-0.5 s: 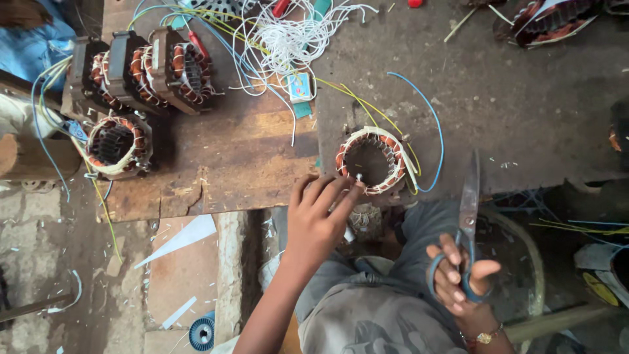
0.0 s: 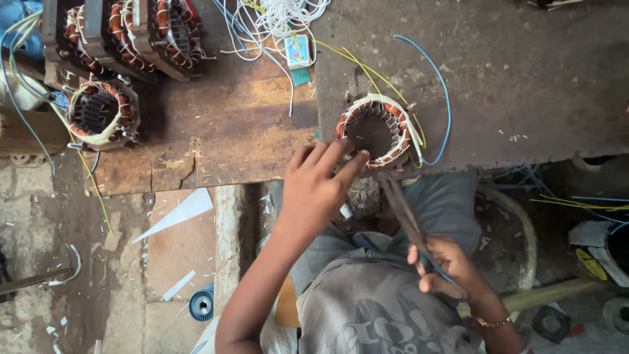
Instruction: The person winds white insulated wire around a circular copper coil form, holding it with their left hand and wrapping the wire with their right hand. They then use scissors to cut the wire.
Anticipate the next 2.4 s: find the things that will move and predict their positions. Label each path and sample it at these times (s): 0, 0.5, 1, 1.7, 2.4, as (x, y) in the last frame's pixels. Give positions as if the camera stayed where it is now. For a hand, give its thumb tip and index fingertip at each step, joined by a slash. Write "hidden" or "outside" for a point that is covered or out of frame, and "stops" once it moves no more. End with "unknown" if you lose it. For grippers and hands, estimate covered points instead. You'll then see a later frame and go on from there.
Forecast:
large scissors with blue handles: (417, 239) (403, 237) (373, 197) (368, 201) (386, 221)
left hand: (352, 176)/(365, 152) (349, 180)/(345, 170) (342, 178)/(343, 171) (328, 184)/(340, 162) (331, 192)/(334, 182)
right hand: (420, 287)/(415, 261) (408, 277)/(403, 258) (390, 237)/(370, 220) (380, 239)/(372, 227) (381, 261)/(386, 220)

